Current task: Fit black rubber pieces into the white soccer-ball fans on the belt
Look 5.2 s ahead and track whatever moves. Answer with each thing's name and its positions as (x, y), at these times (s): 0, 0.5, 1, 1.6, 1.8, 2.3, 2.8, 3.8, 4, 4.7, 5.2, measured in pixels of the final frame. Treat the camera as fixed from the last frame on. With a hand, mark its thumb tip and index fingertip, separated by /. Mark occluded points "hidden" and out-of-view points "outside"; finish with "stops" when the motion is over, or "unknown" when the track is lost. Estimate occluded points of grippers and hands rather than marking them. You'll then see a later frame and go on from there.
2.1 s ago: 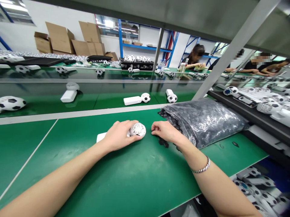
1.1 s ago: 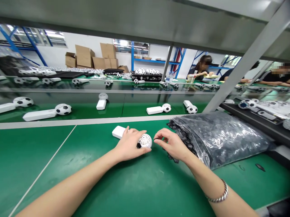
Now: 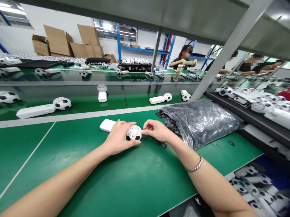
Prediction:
white soccer-ball fan: (123, 130) (129, 124) (131, 125) (130, 124) (130, 124) (131, 124) (132, 124) (131, 125) (131, 123) stops
black rubber piece: hidden (152, 135) (142, 129) (140, 131) (137, 137) (136, 136) (136, 134) (136, 137) (136, 137) (135, 137) (134, 139)
right hand: (143, 133)/(145, 130) (152, 136)/(152, 135) (145, 130)/(142, 131) (143, 131)/(140, 132) (140, 136)/(138, 137) (138, 136)/(141, 135) (136, 136)/(140, 134) (136, 135)/(140, 135) (136, 135)/(140, 135) (136, 135)/(140, 137) (156, 94)/(160, 91)

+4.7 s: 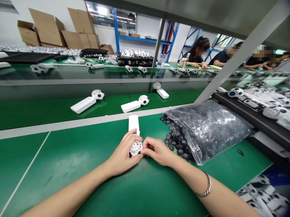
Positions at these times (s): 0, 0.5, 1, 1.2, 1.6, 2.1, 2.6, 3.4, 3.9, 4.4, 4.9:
white soccer-ball fan: (135, 136) (134, 135) (132, 130) (132, 132) (125, 153) (103, 165) (94, 172) (89, 168) (93, 137) (117, 110) (117, 110)
white soccer-ball fan: (161, 91) (161, 91) (167, 88) (169, 87) (143, 122) (141, 125) (141, 125) (141, 125) (141, 123) (134, 122) (113, 124)
black rubber piece: (140, 153) (138, 155) (140, 153) (141, 152) (130, 163) (106, 170) hidden hidden hidden hidden hidden
black rubber piece: hidden hidden hidden hidden hidden (162, 146) (151, 147) (108, 165) (100, 141) hidden hidden
left hand: (140, 154)/(144, 144) (140, 154)/(143, 144) (142, 151)/(144, 142) (140, 152)/(144, 142) (132, 161)/(134, 149) (109, 171)/(117, 152) (109, 173)/(113, 153) (108, 167)/(113, 150) (100, 142)/(102, 129) (125, 125)/(124, 114) (122, 128)/(117, 122)
right hand: (141, 151)/(146, 152) (161, 97)/(164, 94) (170, 92)/(170, 94) (175, 91)/(173, 94) (152, 130)/(156, 129) (163, 147)/(163, 146) (154, 149)/(147, 144) (112, 164)/(112, 166) (140, 138)/(143, 124) (144, 137)/(140, 128) (172, 124)/(173, 120)

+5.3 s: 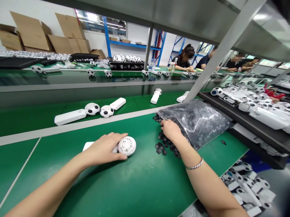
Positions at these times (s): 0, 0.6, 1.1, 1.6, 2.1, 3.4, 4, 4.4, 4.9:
white soccer-ball fan: (112, 146) (115, 141) (115, 143) (114, 143) (116, 143) (120, 148) (117, 136) stops
black rubber piece: hidden hidden hidden hidden (143, 132) (133, 146) (123, 144) stops
black rubber piece: hidden hidden hidden hidden hidden (150, 127) (148, 128) (133, 139) (131, 144)
left hand: (126, 154)/(128, 133) (130, 142)/(125, 128) (132, 144)/(127, 131) (129, 147)/(127, 130) (128, 147)/(127, 130) (132, 149)/(130, 131) (117, 140)/(132, 130) (124, 146)/(132, 131) (133, 147)/(130, 132)
right hand: (162, 127)/(162, 124) (154, 133)/(153, 131) (159, 133)/(157, 134) (162, 133)/(159, 134) (145, 133)/(141, 133) (144, 130)/(145, 128) (150, 129)/(146, 128) (138, 140)/(132, 140) (133, 142)/(133, 137)

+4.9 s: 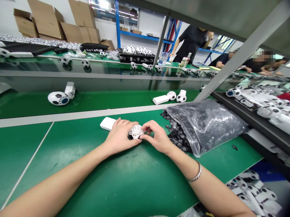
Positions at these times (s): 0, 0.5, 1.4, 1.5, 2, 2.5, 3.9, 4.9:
white soccer-ball fan: (124, 128) (127, 129) (133, 126) (133, 127) (125, 126) (127, 128) (136, 127) (143, 130)
black rubber piece: (140, 137) (141, 138) (132, 141) (132, 141) (129, 141) (128, 142) hidden hidden
black rubber piece: hidden hidden (150, 129) (149, 136) (145, 132) (144, 131) (139, 141) hidden
black rubber piece: hidden hidden hidden hidden hidden hidden (155, 135) (142, 137)
left hand: (141, 140)/(139, 125) (142, 142)/(139, 125) (136, 145)/(143, 129) (135, 145)/(143, 129) (136, 149)/(142, 130) (137, 147)/(142, 131) (141, 143)/(144, 135) (134, 143)/(141, 131)
right hand: (142, 136)/(142, 131) (151, 128)/(152, 126) (151, 129)/(150, 130) (148, 133)/(147, 131) (145, 132)/(143, 130) (147, 132)/(143, 130) (156, 137)/(156, 136) (145, 137)/(141, 136)

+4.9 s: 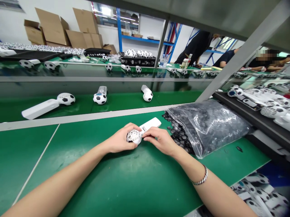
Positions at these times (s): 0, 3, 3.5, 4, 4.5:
white soccer-ball fan: (143, 131) (68, 95) (81, 94) stops
white soccer-ball fan: (147, 93) (176, 89) (134, 141) (121, 154) (127, 145)
left hand: (136, 144)/(142, 132) (73, 101)/(61, 97) (145, 145)/(156, 127) (136, 157)/(131, 138) (137, 147)/(132, 131)
right hand: (146, 139)/(142, 138) (176, 91)/(180, 88) (156, 151)/(151, 129) (165, 163)/(166, 135) (154, 136)/(157, 122)

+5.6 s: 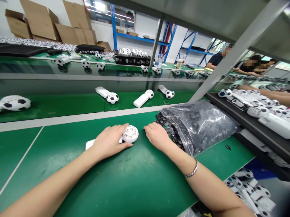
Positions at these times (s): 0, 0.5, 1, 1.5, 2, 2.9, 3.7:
white soccer-ball fan: (116, 139) (117, 142) (119, 147) (119, 147) (120, 147) (118, 132) (117, 132)
black rubber piece: (145, 130) (136, 139) (136, 138) (135, 142) (133, 142) (124, 141) (123, 142)
black rubber piece: hidden hidden hidden hidden hidden (147, 134) (132, 141)
left hand: (132, 143)/(129, 125) (134, 143)/(131, 126) (133, 142)/(130, 126) (134, 144)/(130, 125) (135, 144)/(132, 129) (118, 136)/(133, 128) (136, 145)/(133, 128)
right hand: (147, 131)/(145, 130) (140, 141)/(135, 138) (140, 140)/(136, 138) (138, 143)/(136, 143) (136, 142)/(136, 135) (149, 135)/(147, 136) (135, 141)/(131, 140)

